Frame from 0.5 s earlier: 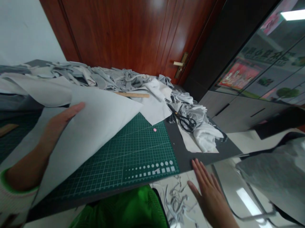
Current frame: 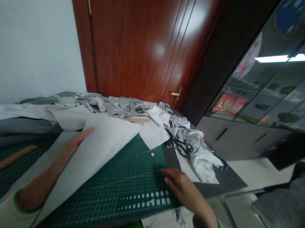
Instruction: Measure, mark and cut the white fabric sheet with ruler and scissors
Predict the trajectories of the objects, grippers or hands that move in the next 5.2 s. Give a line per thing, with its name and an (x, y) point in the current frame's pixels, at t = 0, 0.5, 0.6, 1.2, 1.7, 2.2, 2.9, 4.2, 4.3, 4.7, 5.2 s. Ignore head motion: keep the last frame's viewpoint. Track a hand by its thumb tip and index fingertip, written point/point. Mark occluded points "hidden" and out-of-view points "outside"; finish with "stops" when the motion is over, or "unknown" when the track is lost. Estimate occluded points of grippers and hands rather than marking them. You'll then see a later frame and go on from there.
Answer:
white fabric sheet: hidden (79, 168) (79, 176) (83, 160) stops
short wooden ruler: (133, 120) (133, 120) (133, 120) (133, 120) (133, 120) (133, 120) (133, 120) (120, 118) (129, 116) (128, 131) (97, 141)
right hand: (165, 175)/(161, 170) (154, 155)/(151, 154) (154, 155)/(151, 154) (146, 133)/(148, 135) (122, 131)/(124, 133) (128, 129)/(129, 128) (128, 129)/(130, 130) (146, 126)/(147, 127) (153, 125)/(154, 128) (155, 137)/(157, 142) (131, 145)/(133, 146)

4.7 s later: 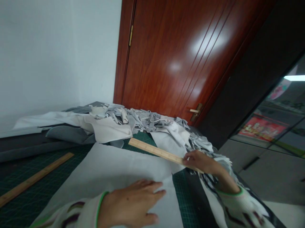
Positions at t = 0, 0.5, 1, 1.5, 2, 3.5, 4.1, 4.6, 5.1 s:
short wooden ruler: (163, 154) (133, 162) (132, 162) (132, 162) (128, 161) (129, 160) (125, 159) (129, 160) (131, 159)
left hand: (155, 218)/(166, 192) (134, 179)/(139, 160) (133, 179)/(139, 159) (133, 179)/(136, 163) (131, 178)/(130, 160) (126, 178)/(128, 163) (126, 180)/(128, 163) (125, 178)/(126, 161) (125, 175)/(125, 161)
right hand: (183, 161)/(184, 166) (154, 164)/(156, 166) (155, 169)/(155, 166) (153, 168)/(153, 166) (148, 165)/(148, 164) (130, 149)/(132, 151) (119, 132)/(122, 132) (133, 150)/(134, 150) (161, 166)/(160, 164)

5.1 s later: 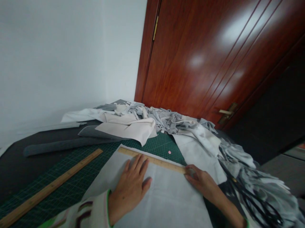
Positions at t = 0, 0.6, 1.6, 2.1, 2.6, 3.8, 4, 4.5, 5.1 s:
short wooden ruler: (153, 161) (153, 159) (153, 161) (150, 161) (148, 161) (144, 162) (144, 161) stops
pink tailor's chalk: hidden hidden hidden hidden (125, 148) (124, 150) (123, 150) (135, 153) (152, 157)
left hand: (148, 178)/(148, 162) (149, 176)/(148, 161) (149, 180)/(144, 159) (151, 177)/(144, 160) (148, 175)/(142, 157) (149, 178)/(139, 160) (149, 179)/(144, 161) stops
right hand: (187, 174)/(185, 171) (188, 172)/(185, 170) (177, 169)/(180, 172) (133, 148)/(137, 146) (120, 150)/(127, 152) (124, 149)/(125, 153) (124, 149)/(125, 154) (137, 153)/(137, 157) (153, 157)/(155, 162)

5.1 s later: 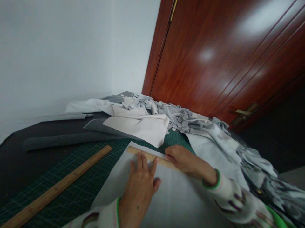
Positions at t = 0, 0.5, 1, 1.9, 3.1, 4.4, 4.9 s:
white fabric sheet: (157, 199) (157, 199) (157, 199) (157, 199) (157, 199) (157, 199) (150, 207)
short wooden ruler: (158, 160) (160, 160) (162, 160) (166, 162) (188, 199) (228, 166) (229, 169)
pink tailor's chalk: (166, 157) (181, 161) hidden hidden (181, 144) stops
left hand: (158, 179)/(155, 159) (154, 177)/(155, 158) (153, 174)/(154, 159) (159, 176)/(163, 160) (160, 191)/(171, 169) (119, 177)/(113, 152) unknown
right hand: (167, 157)/(169, 163) (182, 161)/(183, 166) (198, 166)/(197, 170) (230, 164)/(231, 170) (199, 183)/(195, 169) (245, 190)/(239, 180) (217, 194)/(211, 187)

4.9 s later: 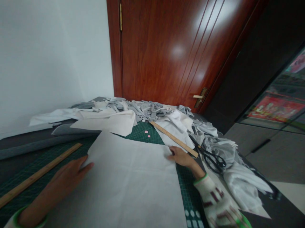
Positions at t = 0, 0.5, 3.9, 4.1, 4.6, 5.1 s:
white fabric sheet: (124, 184) (119, 163) (124, 180) stops
black scissors: (206, 154) (206, 154) (199, 192) (195, 194) (200, 192) (199, 193)
right hand: (167, 158)/(166, 155) (155, 200)/(154, 206) (178, 213)/(173, 216) (177, 211)/(172, 214) (180, 213)/(175, 212) (177, 214)/(177, 212)

